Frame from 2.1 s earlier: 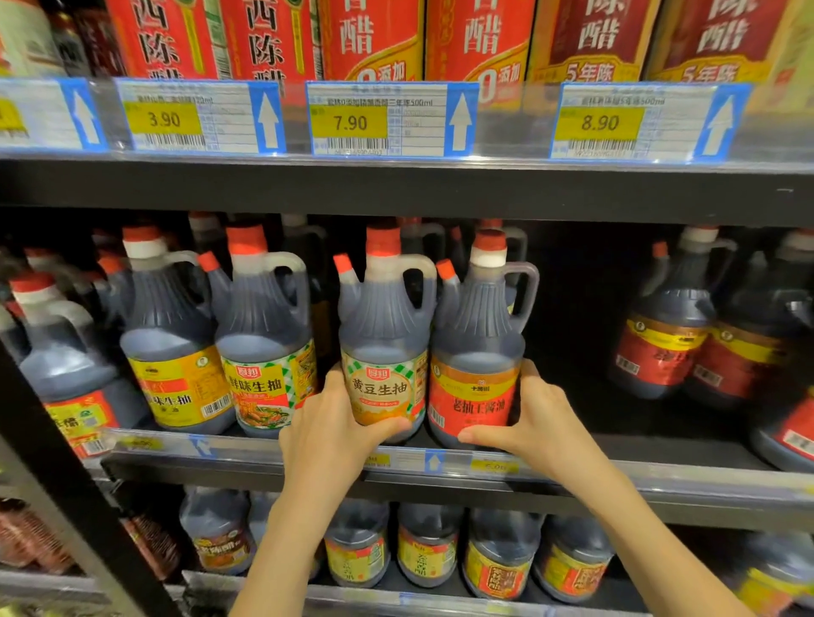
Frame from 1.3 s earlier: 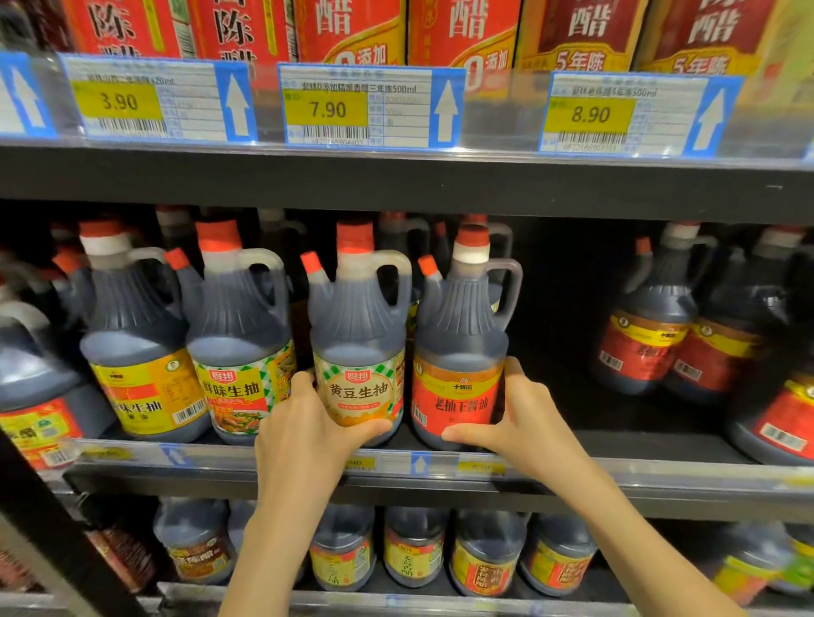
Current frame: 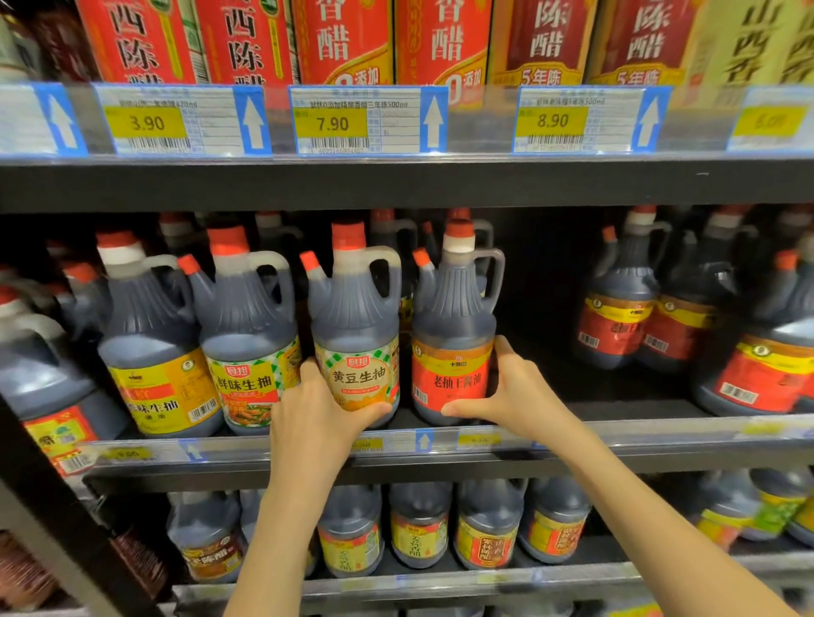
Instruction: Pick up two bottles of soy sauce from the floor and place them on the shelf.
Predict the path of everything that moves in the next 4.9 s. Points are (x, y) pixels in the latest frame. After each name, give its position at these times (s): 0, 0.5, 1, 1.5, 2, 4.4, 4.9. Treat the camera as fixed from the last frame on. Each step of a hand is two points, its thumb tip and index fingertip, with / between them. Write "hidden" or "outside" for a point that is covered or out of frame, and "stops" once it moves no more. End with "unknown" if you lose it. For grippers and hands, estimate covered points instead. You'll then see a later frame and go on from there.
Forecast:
left hand: (390, 403)/(324, 378) (370, 461)/(344, 388) outside/(522, 565) outside outside unknown
right hand: (438, 412)/(469, 351) (491, 482)/(503, 380) outside outside outside outside outside

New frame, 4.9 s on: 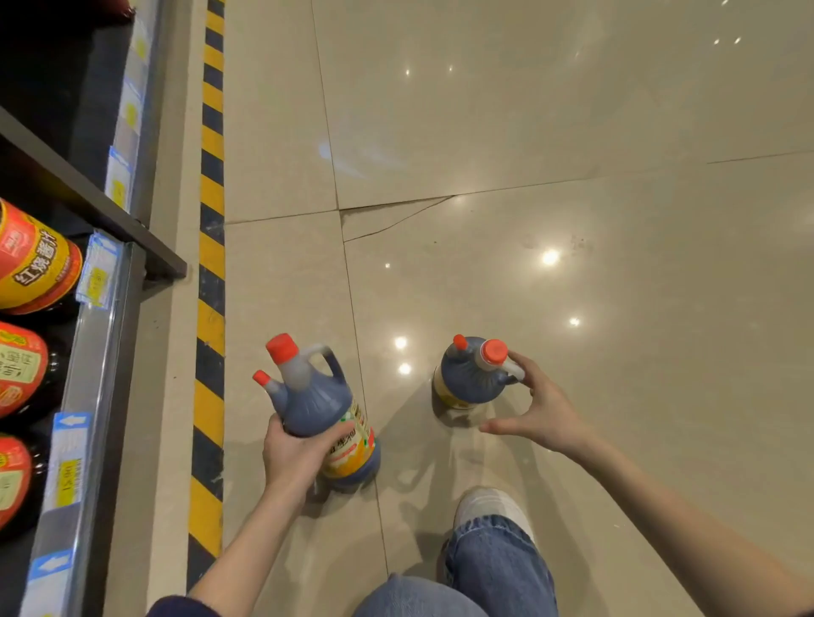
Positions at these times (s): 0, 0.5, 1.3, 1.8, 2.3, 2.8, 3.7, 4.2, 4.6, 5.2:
soy sauce jug with cream and green label: (326, 422) (329, 397) (272, 384) hidden hidden hidden hidden hidden hidden hidden
soy sauce jug with yellow label: (471, 374) (469, 369) (457, 356) hidden hidden hidden hidden hidden hidden hidden
left hand: (354, 424)/(310, 404) (338, 381)/(318, 379) (298, 369)/(262, 362) unknown
right hand: (476, 431)/(503, 353) (446, 401)/(479, 353) (436, 349)/(461, 340) unknown

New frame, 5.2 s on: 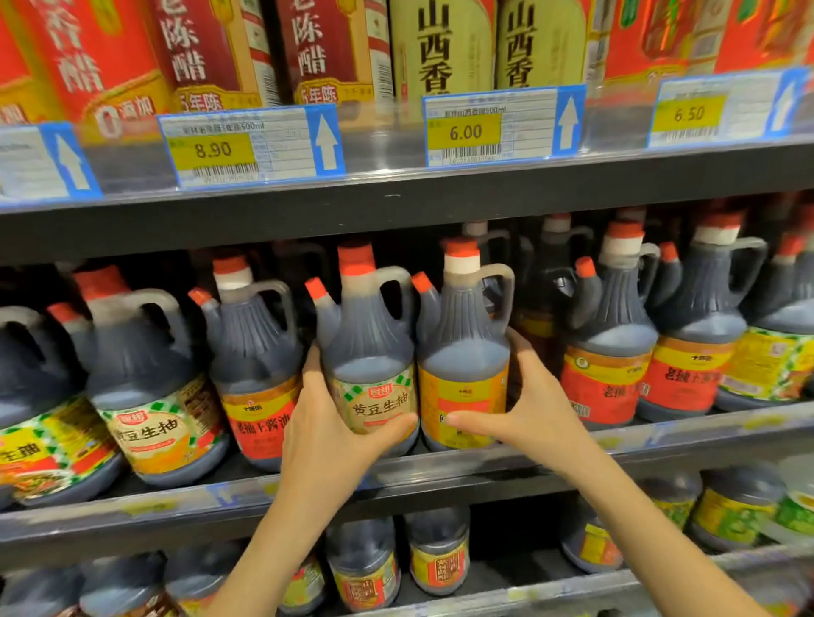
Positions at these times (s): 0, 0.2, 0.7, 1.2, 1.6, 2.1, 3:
left hand: (422, 418)/(325, 332) (419, 431)/(312, 337) (412, 424)/(322, 349) (409, 427)/(322, 374) (397, 417)/(325, 403) (403, 437)/(355, 411) (490, 462)/(443, 422)
right hand: (445, 421)/(481, 326) (425, 450)/(501, 346) (427, 427)/(495, 379) (430, 429)/(489, 351) (432, 423)/(493, 374) (458, 431)/(475, 350) (467, 372)/(454, 329)

